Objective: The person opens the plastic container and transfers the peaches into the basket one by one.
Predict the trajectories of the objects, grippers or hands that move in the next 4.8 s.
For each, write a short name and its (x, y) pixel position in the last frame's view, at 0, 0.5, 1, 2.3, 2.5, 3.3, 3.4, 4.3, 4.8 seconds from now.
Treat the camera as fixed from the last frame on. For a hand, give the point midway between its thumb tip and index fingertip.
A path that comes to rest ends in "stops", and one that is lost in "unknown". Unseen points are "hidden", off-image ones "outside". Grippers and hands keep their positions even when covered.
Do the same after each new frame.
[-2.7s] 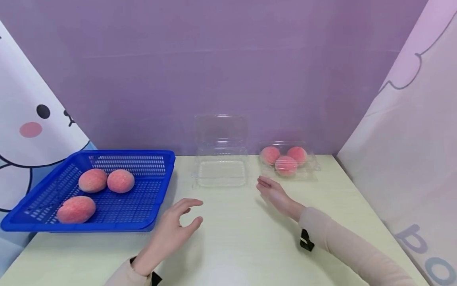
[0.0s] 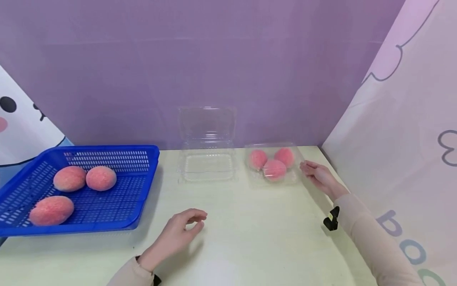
clear plastic clamshell container: (273, 164) (275, 166) (274, 166) (267, 192) (265, 197) (229, 205) (222, 204) (201, 196) (207, 193)
pink peach: (258, 160) (258, 162) (259, 162) (249, 186) (248, 190) (212, 197) (205, 197) (185, 190) (190, 187)
pink peach: (274, 170) (275, 173) (275, 173) (267, 201) (266, 206) (228, 215) (222, 214) (200, 206) (206, 202)
pink peach: (283, 158) (285, 160) (286, 160) (280, 185) (279, 190) (245, 197) (238, 196) (219, 189) (224, 185)
left hand: (204, 220) (239, 190) (250, 169) (239, 199) (237, 203) (194, 213) (187, 213) (164, 205) (170, 201)
right hand: (304, 164) (306, 163) (301, 157) (297, 184) (296, 189) (261, 196) (255, 195) (234, 189) (238, 185)

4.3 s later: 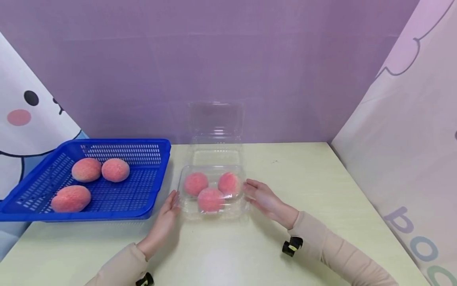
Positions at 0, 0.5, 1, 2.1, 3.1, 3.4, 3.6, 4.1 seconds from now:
pink peach: (210, 200) (216, 197) (216, 198) (215, 192) stops
left hand: (175, 198) (181, 194) (185, 193) (190, 195) (189, 190) (194, 195) stops

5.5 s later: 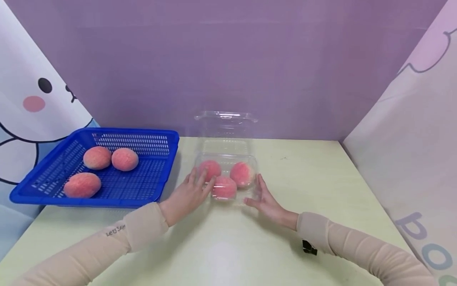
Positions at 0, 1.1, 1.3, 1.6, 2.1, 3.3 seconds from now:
left hand: (205, 184) (246, 189) (247, 189) (248, 190) (242, 173) unknown

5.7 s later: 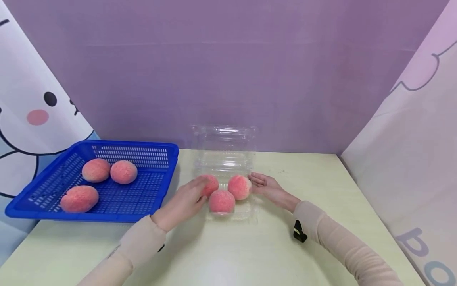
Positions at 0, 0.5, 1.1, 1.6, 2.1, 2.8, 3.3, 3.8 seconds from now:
pink peach: (207, 186) (207, 185) (208, 186) (208, 186) (208, 186) (210, 184) (193, 179) hidden
left hand: (208, 188) (210, 184) (210, 184) (209, 184) (209, 183) (212, 183) (195, 180) unknown

